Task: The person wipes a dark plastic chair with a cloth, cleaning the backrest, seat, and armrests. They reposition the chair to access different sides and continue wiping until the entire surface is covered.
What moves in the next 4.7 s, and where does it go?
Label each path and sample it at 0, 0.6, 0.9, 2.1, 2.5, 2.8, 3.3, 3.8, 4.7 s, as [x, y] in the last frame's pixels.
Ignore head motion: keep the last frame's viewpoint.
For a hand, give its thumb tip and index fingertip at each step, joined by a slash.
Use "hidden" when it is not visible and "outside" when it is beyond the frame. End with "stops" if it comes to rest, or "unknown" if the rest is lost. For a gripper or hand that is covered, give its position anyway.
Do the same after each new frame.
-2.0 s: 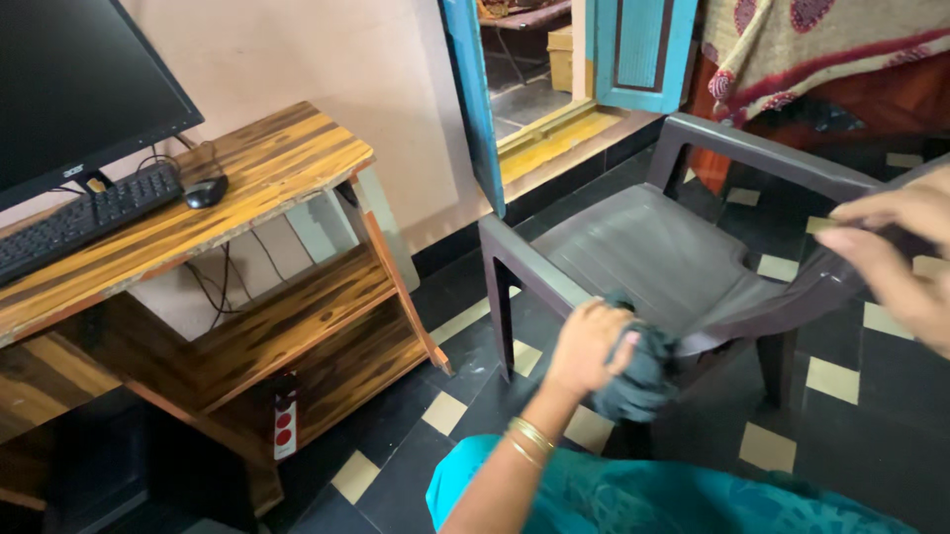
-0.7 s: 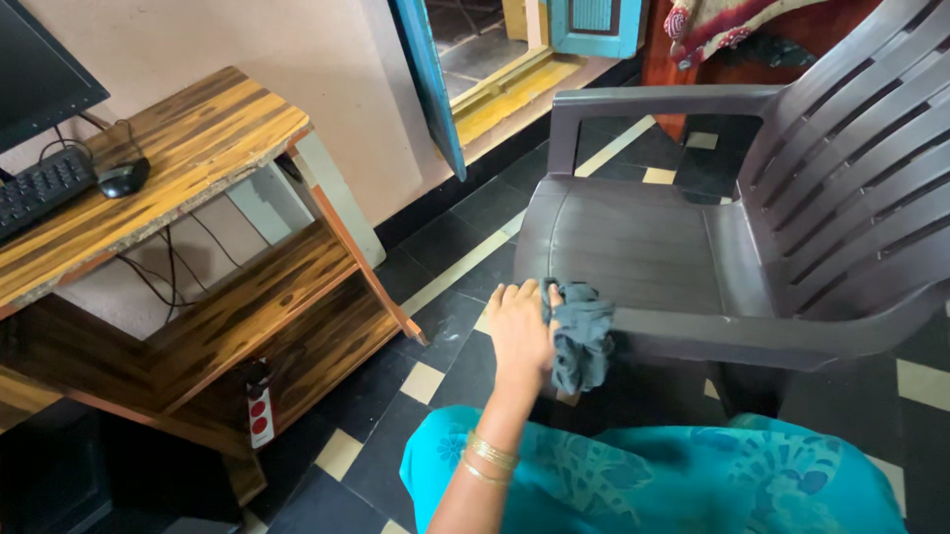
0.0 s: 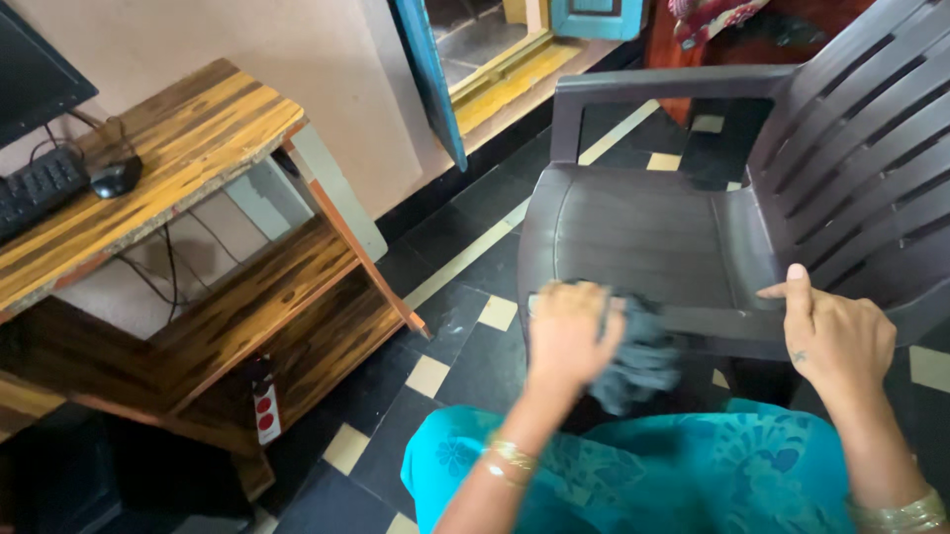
dark plastic armchair: [683, 245] [668, 243] [677, 242] [673, 251] [676, 243] [672, 236] [668, 241] [680, 238] [679, 222]
dark grey-green cloth: [635, 353] [792, 364] [634, 352] [729, 337] [643, 308] [503, 318] [682, 305] [588, 386] [823, 277]
left hand: [623, 305]/[608, 292] [789, 332]/[762, 281] [639, 299]/[628, 275] [518, 314]/[539, 313] [523, 314]/[542, 312] [536, 317]/[540, 313] [532, 312]/[553, 315] [435, 319]/[483, 307] [519, 304]/[537, 296]
right hand: [793, 281]/[772, 304] [861, 261]/[783, 247] [643, 318]/[659, 297] [771, 323]/[749, 302] [675, 325]/[670, 306] [524, 327]/[515, 311] [669, 329]/[670, 324] [513, 398]/[515, 391] [901, 271]/[890, 276]

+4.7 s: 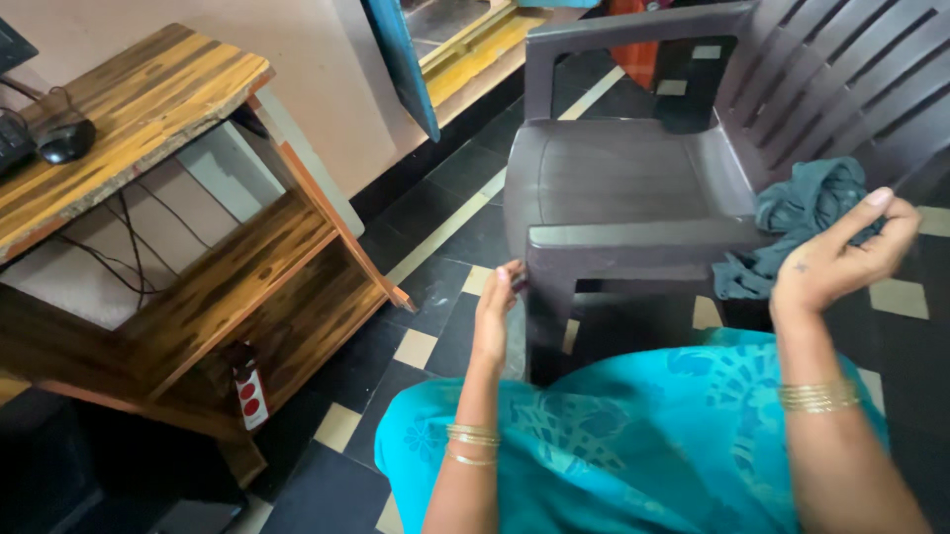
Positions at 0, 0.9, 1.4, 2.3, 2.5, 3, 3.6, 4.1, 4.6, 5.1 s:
dark plastic armchair: [653, 178] [650, 206] [615, 206] [670, 208] [670, 202] [635, 224] [648, 204] [628, 208] [613, 206] [609, 215]
dark grey-green cloth: [794, 220] [897, 228] [837, 197] [675, 260] [684, 274] [739, 270] [594, 317] [664, 245] [696, 220] [537, 229]
left hand: [500, 272]/[518, 264] [665, 344]/[619, 302] [767, 321]/[747, 278] [548, 277]/[513, 297] [561, 273]/[538, 288] [561, 336]/[547, 361] [560, 282]/[559, 271] [445, 231]/[482, 230] [446, 226]/[497, 244] [441, 226]/[518, 265]
right hand: [868, 206]/[857, 212] [891, 236]/[920, 232] [839, 208]/[843, 208] [650, 274]/[684, 240] [685, 262]/[697, 251] [748, 243]/[761, 255] [534, 306]/[529, 296] [633, 249]/[645, 244] [690, 216]/[697, 218] [548, 232]/[550, 227]

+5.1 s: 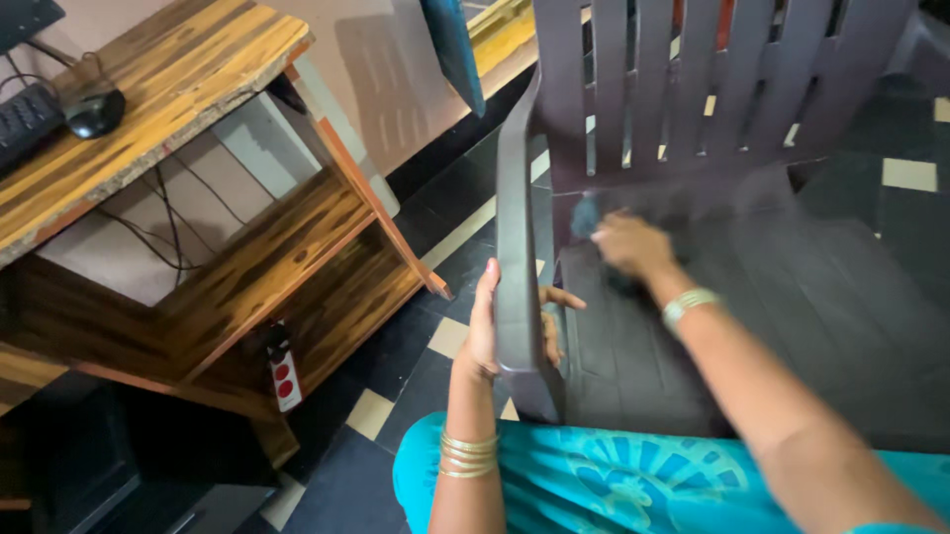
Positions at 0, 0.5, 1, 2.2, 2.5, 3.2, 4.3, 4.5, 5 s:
dark plastic armchair: [705, 252] [709, 250] [710, 260] [737, 255] [726, 249] [717, 254] [697, 265] [699, 262] [680, 242]
dark grey-green cloth: [601, 234] [637, 222] [788, 261] [688, 388] [833, 388] [780, 410] [604, 379] [626, 364] [599, 343]
left hand: [488, 257]/[579, 307] [488, 261]/[574, 305] [484, 261]/[566, 304] [489, 250]/[566, 293] [480, 250]/[558, 291] [480, 249]/[557, 287] [489, 263]/[556, 287] [496, 277]/[537, 271] [493, 283]/[536, 276]
right hand: [615, 239]/[617, 231] [621, 222]/[633, 214] [777, 246]/[782, 243] [613, 372]/[624, 383] [785, 345]/[803, 353] [773, 395]/[786, 387] [578, 388]/[571, 372] [569, 352]/[564, 335] [574, 303]/[565, 296]

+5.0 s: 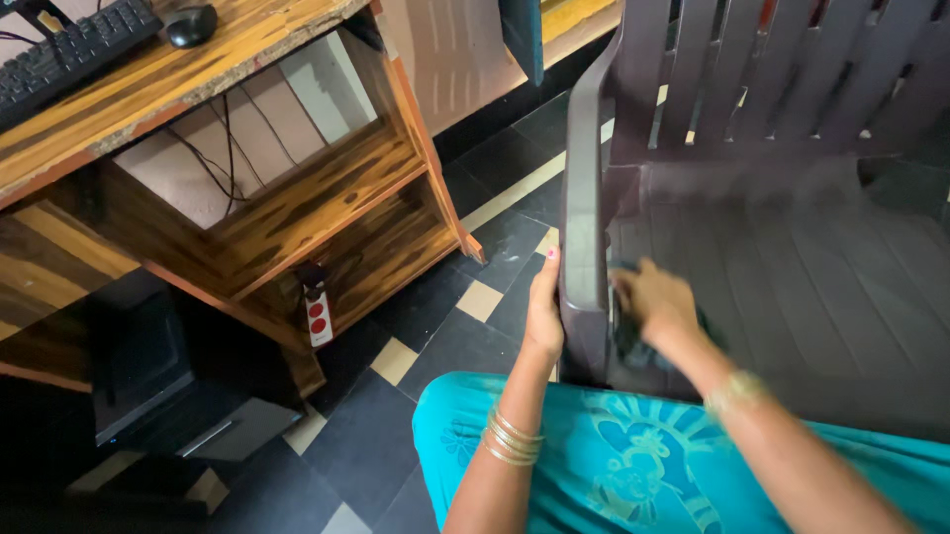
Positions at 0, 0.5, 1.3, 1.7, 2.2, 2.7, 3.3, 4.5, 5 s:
dark plastic armchair: [757, 230] [761, 244] [764, 234] [757, 232] [751, 227] [775, 230] [782, 240] [770, 227] [771, 234]
dark grey-green cloth: [641, 329] [667, 367] [675, 298] [662, 242] [863, 265] [690, 273] [672, 356] outside [667, 330]
left hand: [549, 251]/[593, 251] [540, 234]/[590, 242] [548, 216]/[583, 205] [555, 220]/[592, 211] [555, 222]/[559, 179] [576, 229]/[591, 187] [575, 221]/[581, 178] [576, 236]/[572, 187] [566, 239]/[597, 227]
right hand: [620, 286]/[611, 278] [636, 311]/[635, 302] [666, 253]/[663, 244] [653, 207]/[652, 206] [873, 225]/[884, 231] [698, 245]/[699, 241] [659, 319]/[663, 316] [942, 342]/[947, 361] [698, 270]/[694, 294]

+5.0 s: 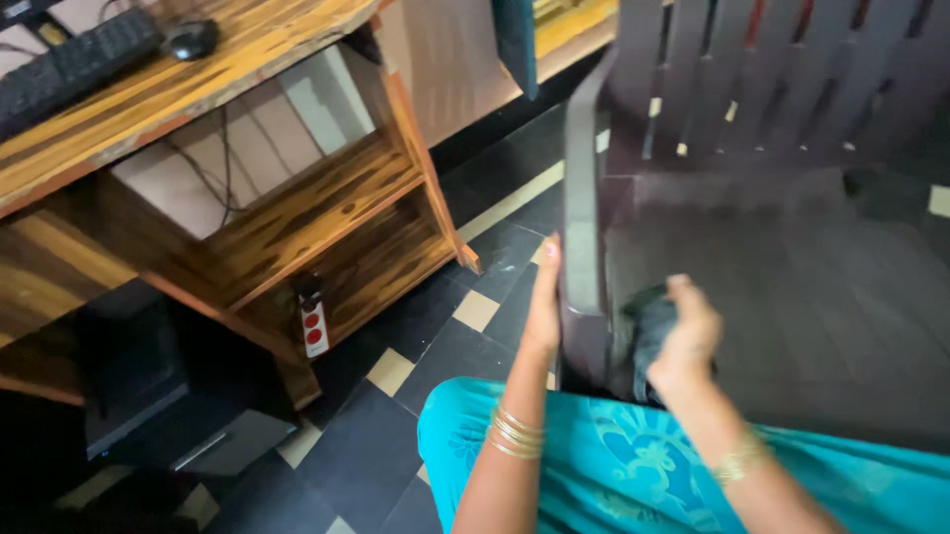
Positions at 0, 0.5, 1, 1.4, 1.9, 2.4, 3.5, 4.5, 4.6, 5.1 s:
dark plastic armchair: [750, 237] [743, 231] [722, 231] [724, 231] [689, 254] [742, 225] [742, 225] [756, 234] [755, 220] [760, 206]
dark grey-green cloth: [650, 334] [553, 269] [553, 115] [549, 260] [654, 74] [629, 199] [603, 292] [915, 435] [915, 427] [715, 391]
left hand: [549, 247]/[579, 233] [556, 267]/[582, 252] [548, 263]/[602, 279] [573, 279]/[608, 271] [553, 263]/[604, 269] [450, 272]/[530, 245] [415, 273]/[488, 247] [597, 263]/[562, 244] [597, 255]/[553, 227] [610, 282]/[547, 230]
right hand: [678, 274]/[676, 298] [554, 262]/[573, 271] [542, 114]/[556, 103] [550, 271]/[568, 256] [566, 86]/[576, 77] [526, 211]/[550, 219] [566, 327]/[559, 322] [812, 434]/[842, 445] [819, 422]/[849, 432] [635, 349]/[651, 342]

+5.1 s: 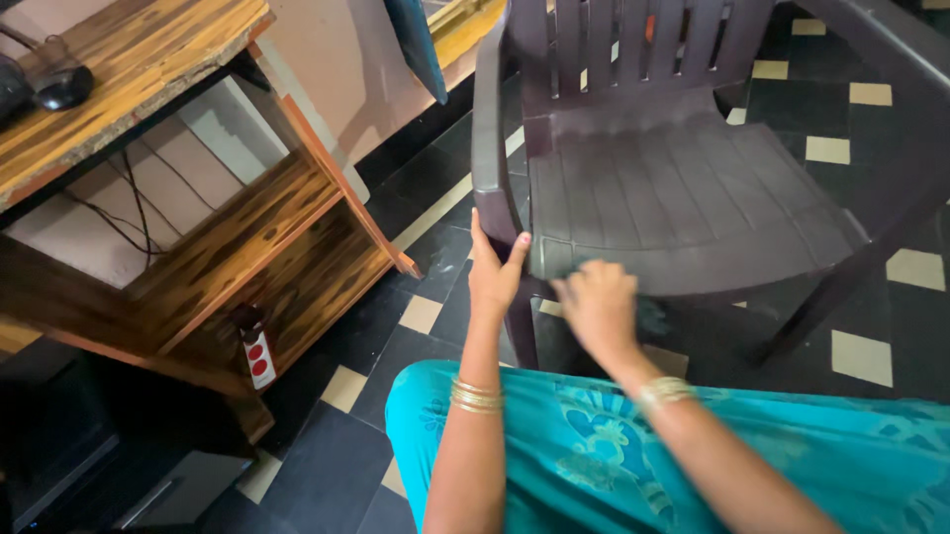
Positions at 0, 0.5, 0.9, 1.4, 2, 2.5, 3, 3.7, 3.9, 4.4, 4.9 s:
dark grey-green cloth: [638, 311] [805, 289] [590, 343] [667, 326] [659, 312] [687, 304] [659, 300] [670, 302] [704, 301] [725, 299] [726, 297]
left hand: [530, 240]/[468, 209] [549, 236]/[475, 197] [540, 234]/[470, 197] [533, 249]/[492, 195] [538, 261]/[485, 200] [557, 261]/[528, 218] [590, 300]/[585, 264] [608, 301]/[598, 260] [611, 296]/[600, 261] [641, 300]/[618, 272] [637, 299]/[621, 276]
right hand: [566, 294]/[578, 285] [789, 278]/[800, 287] [642, 313]/[642, 317] [698, 307]/[702, 313] [657, 298]/[666, 292] [662, 299]/[670, 295] [650, 301]/[656, 293] [656, 295]/[666, 288] [693, 284]/[706, 279] [714, 285]/[725, 285] [715, 285]/[726, 283]

